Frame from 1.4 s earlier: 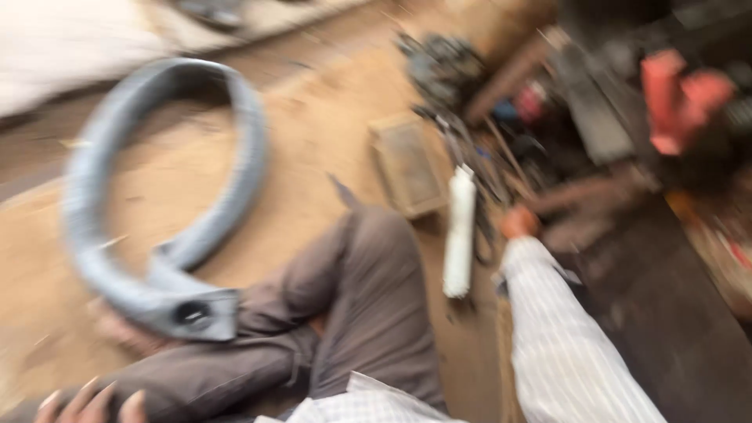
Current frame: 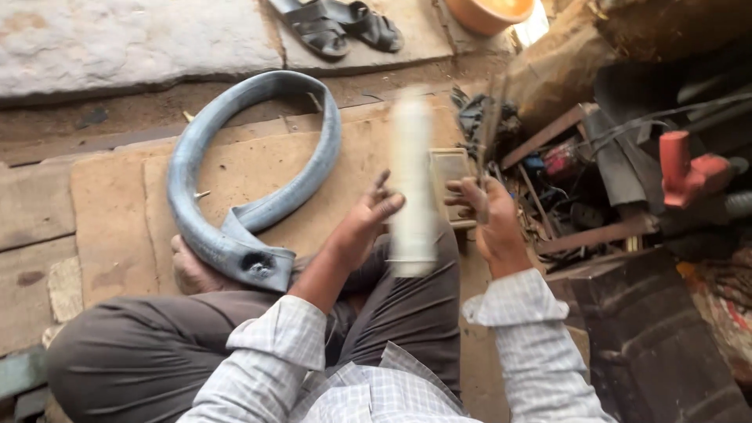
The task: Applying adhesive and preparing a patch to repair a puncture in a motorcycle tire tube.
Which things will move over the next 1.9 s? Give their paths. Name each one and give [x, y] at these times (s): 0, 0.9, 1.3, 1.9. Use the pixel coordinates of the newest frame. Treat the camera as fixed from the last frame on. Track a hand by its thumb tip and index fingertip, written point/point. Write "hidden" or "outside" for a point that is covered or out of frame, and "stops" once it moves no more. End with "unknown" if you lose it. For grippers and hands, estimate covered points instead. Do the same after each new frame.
white cylindrical roll: [412, 184] [302, 216] [288, 211] [294, 206]
metal scissors with brass handles: [483, 165] [457, 196] [446, 210] [446, 210]
left hand: [395, 203]/[380, 179] [278, 211]/[306, 211] [250, 214]/[277, 205] [242, 207]/[270, 204]
right hand: [468, 184]/[463, 182] [408, 187]/[414, 175] [313, 237]/[306, 241] [295, 244]/[283, 247]

